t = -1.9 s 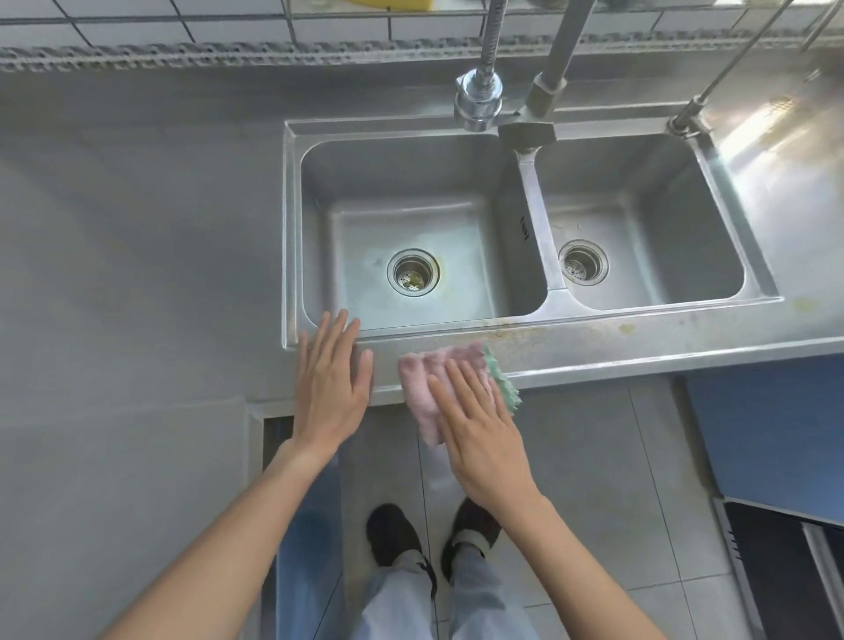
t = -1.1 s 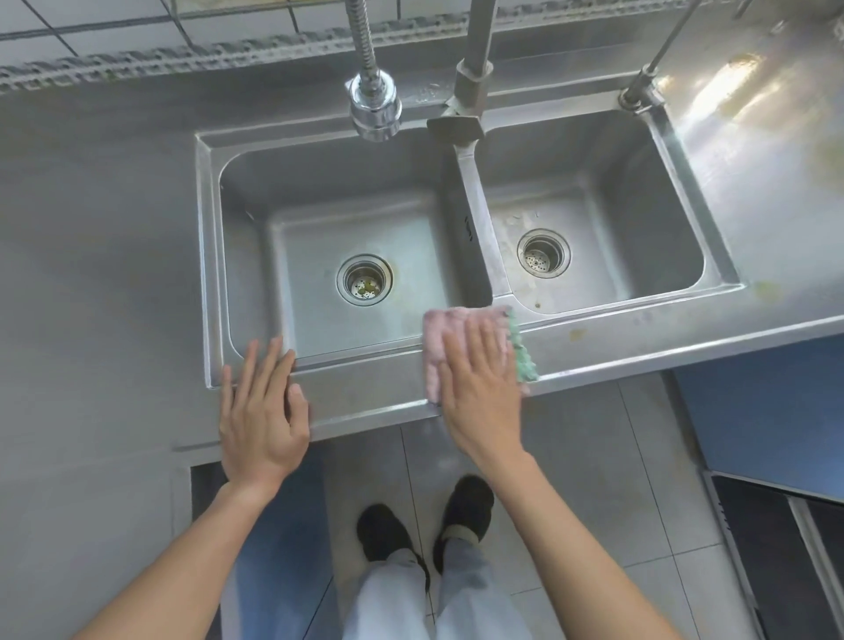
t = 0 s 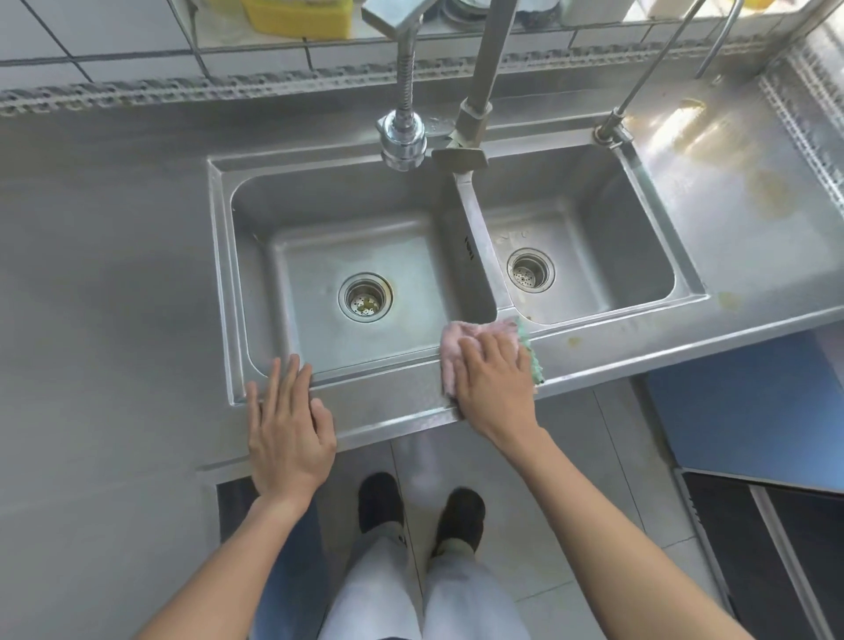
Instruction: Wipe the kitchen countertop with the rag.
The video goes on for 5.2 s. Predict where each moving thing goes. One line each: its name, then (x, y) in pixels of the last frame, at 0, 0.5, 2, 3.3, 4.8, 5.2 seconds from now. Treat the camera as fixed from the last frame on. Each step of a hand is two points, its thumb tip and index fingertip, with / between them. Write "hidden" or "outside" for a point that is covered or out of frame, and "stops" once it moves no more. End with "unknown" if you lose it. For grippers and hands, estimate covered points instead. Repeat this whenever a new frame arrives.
pink and green rag: (488, 356) (466, 372) (557, 356) (678, 336) (775, 294) (765, 319)
left hand: (309, 400)/(300, 368) (310, 400)/(308, 370) (496, 338)/(483, 326) (616, 329)/(596, 317) (666, 293)/(641, 299) (672, 290)/(643, 300)
right hand: (464, 360)/(471, 351) (449, 390)/(450, 352) (554, 393)/(539, 348) (664, 354)/(665, 322) (755, 300)/(751, 274) (770, 343)/(743, 315)

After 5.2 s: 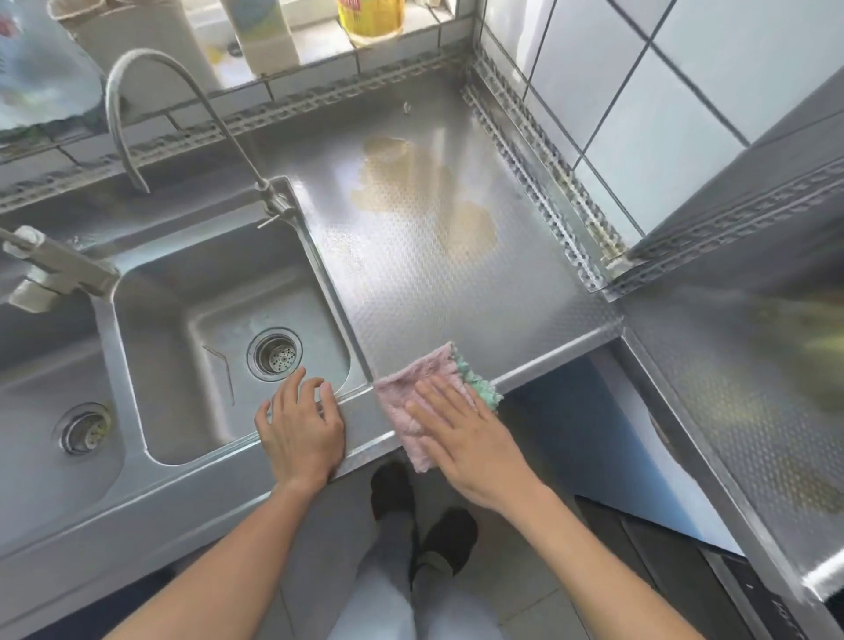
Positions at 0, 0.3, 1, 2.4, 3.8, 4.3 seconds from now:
pink and green rag: (433, 400) (472, 333) (511, 298) (469, 204) (418, 158) (428, 154)
left hand: (322, 389)/(325, 392) (319, 390)/(323, 389) (364, 331)/(331, 309) (373, 299)/(329, 296) (331, 249)/(300, 251) (334, 246)/(303, 252)
right hand: (428, 435)/(415, 398) (438, 349)/(448, 314) (487, 313)/(495, 278) (436, 229)/(441, 196) (396, 174)/(392, 154) (417, 173)/(408, 151)

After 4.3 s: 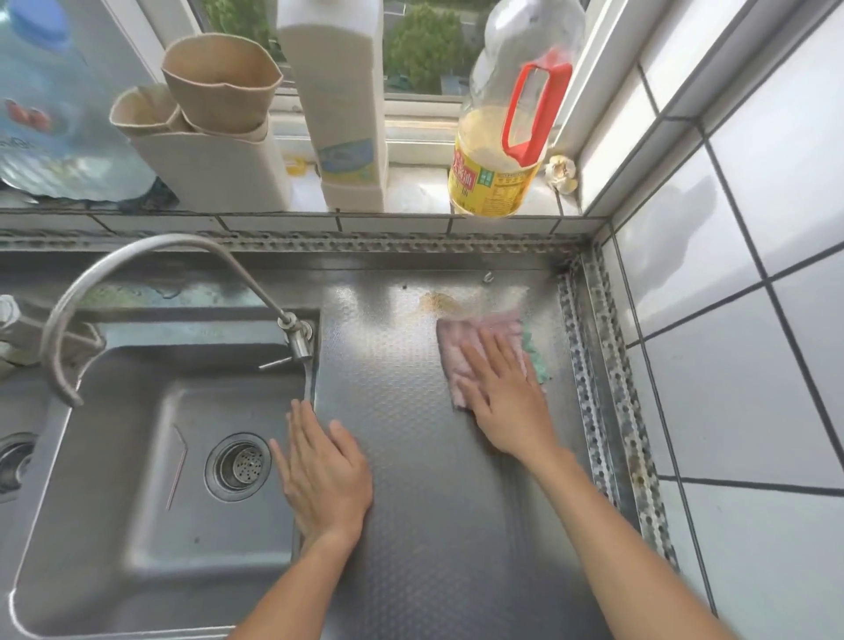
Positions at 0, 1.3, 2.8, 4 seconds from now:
pink and green rag: (488, 356) (487, 348) (503, 469) outside
left hand: (332, 427)/(300, 408) (330, 428)/(301, 410) (324, 583)/(296, 531) (315, 592)/(297, 536)
right hand: (465, 375)/(468, 338) (474, 362)/(464, 331) (478, 500)/(481, 450) outside

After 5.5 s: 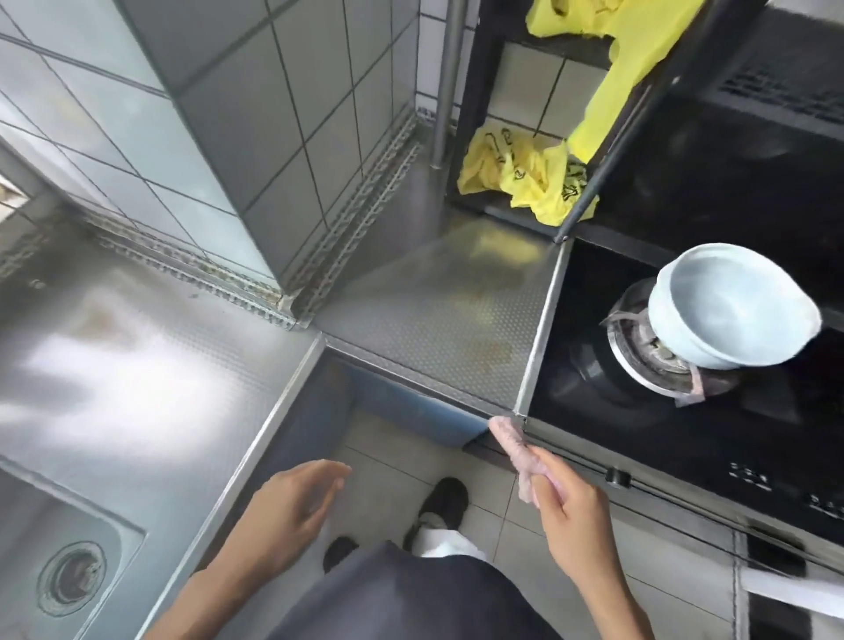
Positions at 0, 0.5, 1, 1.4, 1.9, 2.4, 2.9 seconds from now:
pink and green rag: (520, 457) (560, 346) (497, 395) (500, 370) (503, 360) (460, 338) (495, 272)
left hand: (339, 479)/(350, 473) (404, 381)/(408, 385) (384, 336)/(382, 315) (385, 322)/(374, 305) (385, 322)/(376, 303) (383, 298)/(370, 278) (382, 300)/(369, 276)
right hand: (542, 480)/(511, 447) (584, 364)/(558, 333) (500, 427)/(487, 407) (467, 386)/(481, 360) (485, 374)/(490, 354) (442, 359)/(446, 332) (474, 274)/(486, 258)

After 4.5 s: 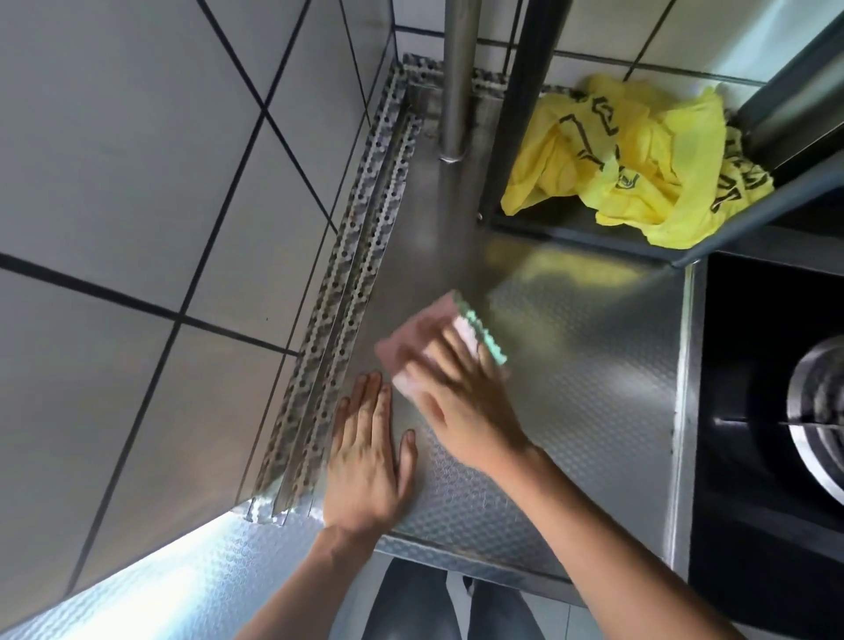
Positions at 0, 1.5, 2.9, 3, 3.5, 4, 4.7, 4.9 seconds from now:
pink and green rag: (438, 348) (530, 421) (409, 302) (406, 336) (641, 455) (414, 395) (614, 452) (548, 423)
left hand: (406, 434)/(378, 390) (413, 437)/(386, 389) (394, 435)/(378, 395) (387, 453)/(373, 411) (384, 464)/(369, 419) (355, 519)/(351, 471) (353, 540)/(350, 486) (357, 542)/(354, 487)
right hand: (424, 388)/(415, 365) (505, 456)/(504, 410) (381, 337)/(368, 297) (385, 377)/(369, 347) (614, 479)/(615, 428) (393, 438)/(381, 398) (578, 459)/(591, 413) (518, 452)/(523, 404)

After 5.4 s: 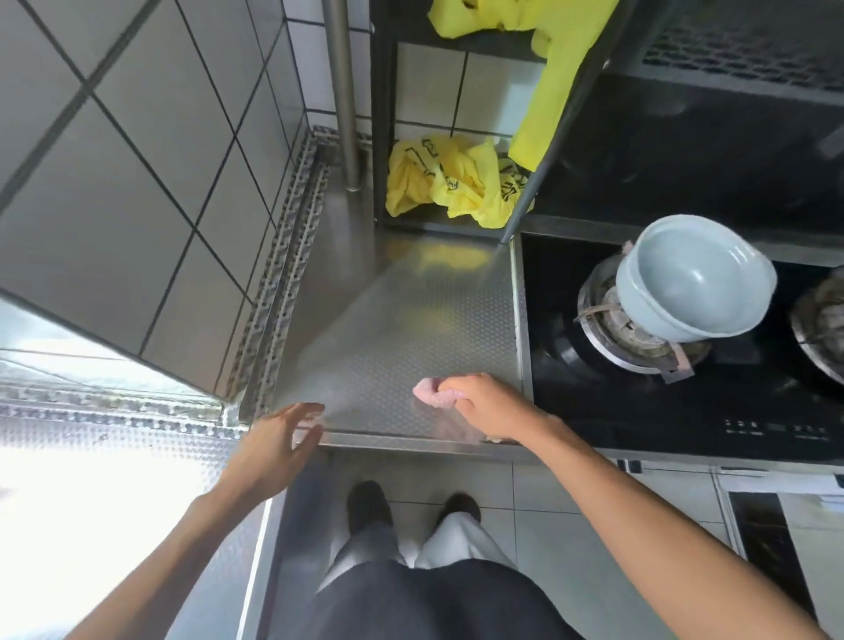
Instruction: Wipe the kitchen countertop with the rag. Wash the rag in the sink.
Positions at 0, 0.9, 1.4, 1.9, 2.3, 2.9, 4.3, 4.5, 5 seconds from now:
pink and green rag: (442, 395) (610, 456) outside outside outside hidden hidden hidden hidden
left hand: (319, 427)/(324, 409) outside outside outside outside unknown
right hand: (471, 397)/(447, 402) (610, 456)/(575, 449) outside outside outside unknown

